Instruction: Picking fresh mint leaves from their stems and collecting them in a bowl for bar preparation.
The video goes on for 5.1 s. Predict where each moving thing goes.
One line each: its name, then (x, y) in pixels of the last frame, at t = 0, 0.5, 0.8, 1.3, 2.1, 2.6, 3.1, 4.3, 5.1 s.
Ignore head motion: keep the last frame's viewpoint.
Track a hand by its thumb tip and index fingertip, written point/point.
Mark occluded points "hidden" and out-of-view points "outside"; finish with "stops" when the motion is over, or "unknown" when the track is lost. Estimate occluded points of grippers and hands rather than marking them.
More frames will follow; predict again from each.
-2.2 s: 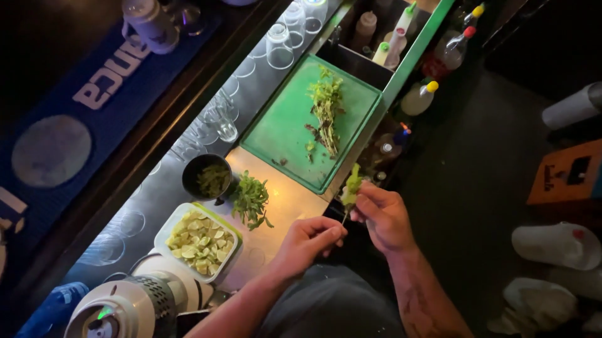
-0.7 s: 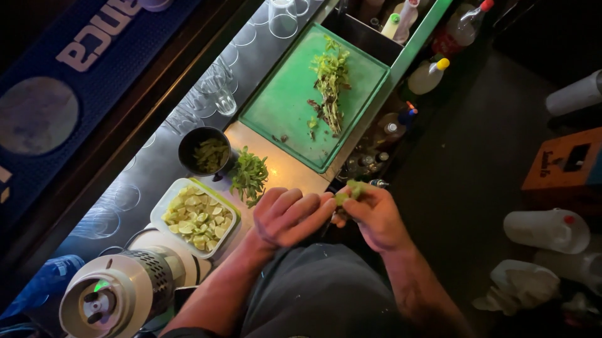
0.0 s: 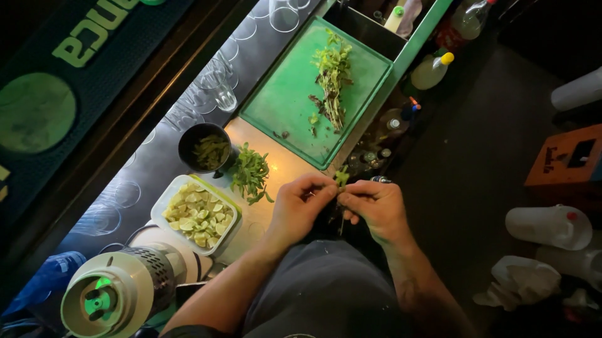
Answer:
leafy mint sprig: (340, 183) (342, 179) (339, 179) (341, 184) (334, 189) (341, 183) (343, 205) hidden hidden
left hand: (337, 189)/(336, 182) (346, 196)/(343, 188) (335, 189)/(336, 177) (329, 197)/(341, 192) (209, 137)/(206, 132) (339, 214)/(337, 174) (348, 207)/(345, 205) (301, 138)/(302, 137) (306, 143)/(305, 148)
right hand: (340, 198)/(344, 194) (348, 186)/(348, 184) (343, 185)/(343, 183) (340, 193)/(339, 192) (343, 193)/(341, 187) (345, 192)/(347, 185) (344, 207)/(343, 205) (350, 228)/(347, 217) (374, 233)/(371, 223)

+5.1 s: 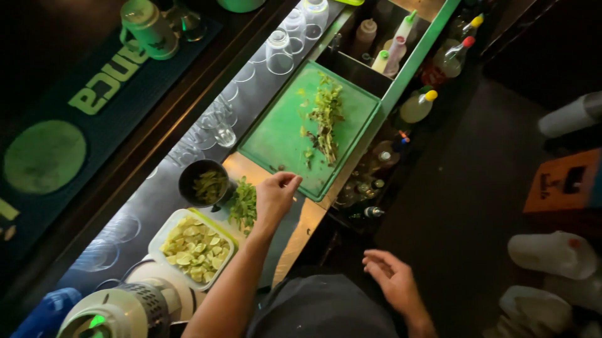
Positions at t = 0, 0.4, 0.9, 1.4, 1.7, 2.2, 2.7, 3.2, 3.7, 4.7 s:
long-stemmed mint sprig: (304, 127) (350, 158) (387, 180) (390, 197) (380, 196) (370, 203) (343, 207) (361, 198) (340, 206) (342, 212)
left hand: (300, 176)/(300, 181) (324, 226)/(323, 224) (343, 249)/(341, 250) (380, 252)/(362, 200) (373, 219)/(368, 217) (349, 232)/(351, 222) (334, 232)/(332, 231) (206, 172)/(203, 171) (330, 225)/(327, 205) (325, 214)/(324, 211)
right hand: (369, 264)/(366, 253) (364, 196)/(360, 190) (381, 203)/(375, 194) (376, 215)/(371, 216) (362, 227)/(357, 226) (347, 218)/(340, 217) (335, 222)/(334, 237) (350, 211)/(347, 207) (336, 217)/(334, 219) (339, 222)/(339, 226)

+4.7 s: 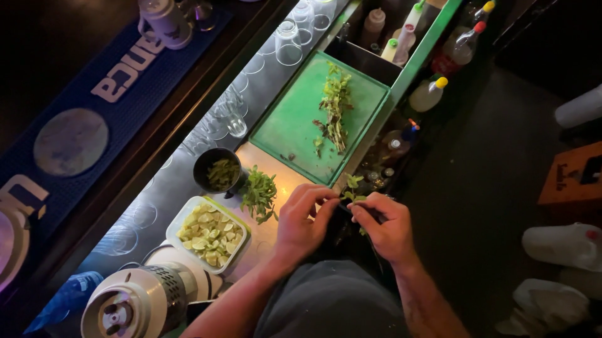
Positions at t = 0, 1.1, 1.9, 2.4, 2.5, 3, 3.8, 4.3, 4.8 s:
long-stemmed mint sprig: (354, 195) (353, 190) (348, 189) (356, 186) (353, 187) (342, 200) (352, 222) hidden hidden
left hand: (337, 197)/(337, 194) (366, 219)/(352, 194) (346, 197)/(344, 195) (224, 170)/(216, 164) (223, 172)/(209, 158) (340, 198)/(339, 188) (276, 184)/(278, 184) (298, 157)/(298, 153) (323, 118)/(327, 118)
right hand: (351, 206)/(351, 209) (351, 207)/(351, 209) (352, 207)/(352, 213) (364, 197)/(363, 197) (359, 198)/(361, 197) (346, 206)/(346, 200) (357, 208)/(355, 207) (345, 240)/(346, 222) (379, 255)/(375, 243)

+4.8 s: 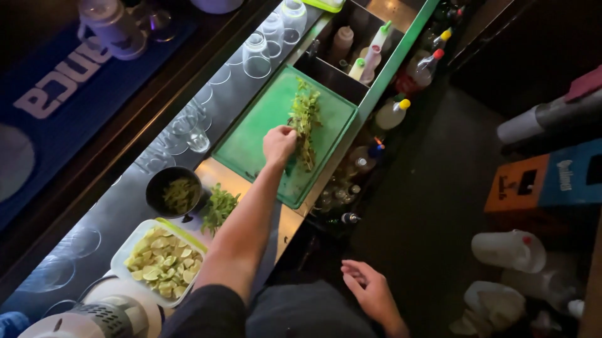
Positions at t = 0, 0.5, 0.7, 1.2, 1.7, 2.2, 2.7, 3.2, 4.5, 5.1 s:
thin wilted mint sprig: hidden (269, 156) (265, 154) (277, 156) (290, 174) (293, 166) (303, 178) (286, 185) (280, 166) (269, 170)
left hand: (291, 134)/(295, 134) (267, 165)/(269, 163) (265, 164)/(264, 163) (279, 163)/(279, 159) (290, 161)/(292, 158) (284, 155)/(285, 152) (306, 186)/(292, 161) (282, 168)/(284, 170) (270, 197)/(260, 181) (273, 189)/(272, 189)
right hand: (345, 276)/(342, 263) (337, 253)/(334, 242) (322, 243)/(317, 233) (318, 221)/(317, 211) (293, 172)/(291, 170) (300, 179)/(295, 179) (313, 190)/(311, 185) (318, 202)/(313, 197) (303, 259)/(301, 241) (323, 251)/(315, 244)

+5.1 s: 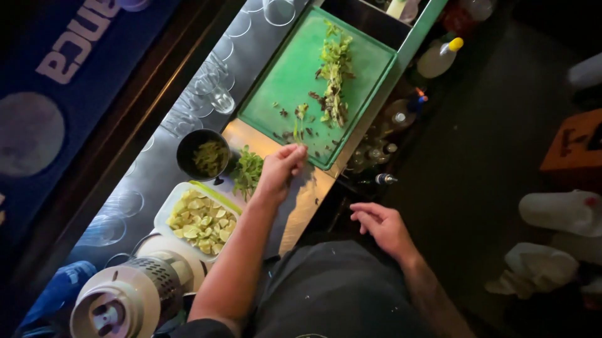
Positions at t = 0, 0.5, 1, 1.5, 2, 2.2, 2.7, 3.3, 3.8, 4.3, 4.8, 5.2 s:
thin wilted mint sprig: (299, 129) (366, 204) (342, 211) (334, 196) hidden hidden hidden hidden hidden hidden hidden hidden
small mint sprig: hidden hidden hidden hidden hidden hidden hidden (335, 141) (326, 188) (336, 214) (336, 210) hidden
left hand: (304, 149)/(303, 149) (341, 209)/(340, 204) (294, 166)/(293, 161) (331, 201)/(333, 192) (273, 187)/(277, 186) (209, 149)/(206, 147) (303, 135)/(300, 131) (326, 140)/(327, 138) (323, 195)/(311, 175) (330, 206)/(329, 206) (225, 150)/(224, 140) (299, 114)/(281, 97)
right hand: (359, 213)/(350, 206) (349, 208)/(346, 207) (342, 222)/(344, 205) (336, 198)/(334, 200) (347, 209)/(346, 212) (351, 213)/(349, 212) (344, 225)/(341, 213) (373, 204)/(367, 194) (326, 189)/(327, 183) (336, 214)/(335, 216) (337, 217)/(338, 216) (347, 214)/(344, 212)

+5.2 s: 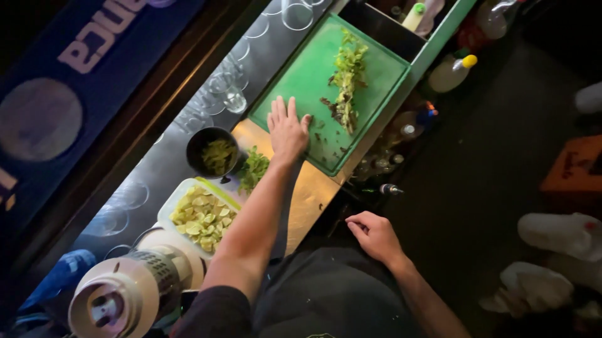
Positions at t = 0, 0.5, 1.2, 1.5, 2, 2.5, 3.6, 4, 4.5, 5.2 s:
left hand: (309, 119)/(293, 101) (310, 149)/(308, 124) (306, 129)/(314, 116) (311, 119)/(318, 111) (300, 136)/(303, 126) (300, 153)/(303, 150) (326, 212)/(326, 212) (305, 160)/(305, 155) (341, 177)/(340, 177) (357, 126)/(342, 133)
right hand: (350, 223)/(347, 220) (363, 202)/(361, 194) (333, 149)/(335, 147) (319, 144)/(322, 143) (335, 163)/(333, 157) (325, 162)/(324, 162) (343, 190)/(340, 193) (344, 219)/(342, 221) (341, 232)/(339, 222) (357, 234)/(355, 224)

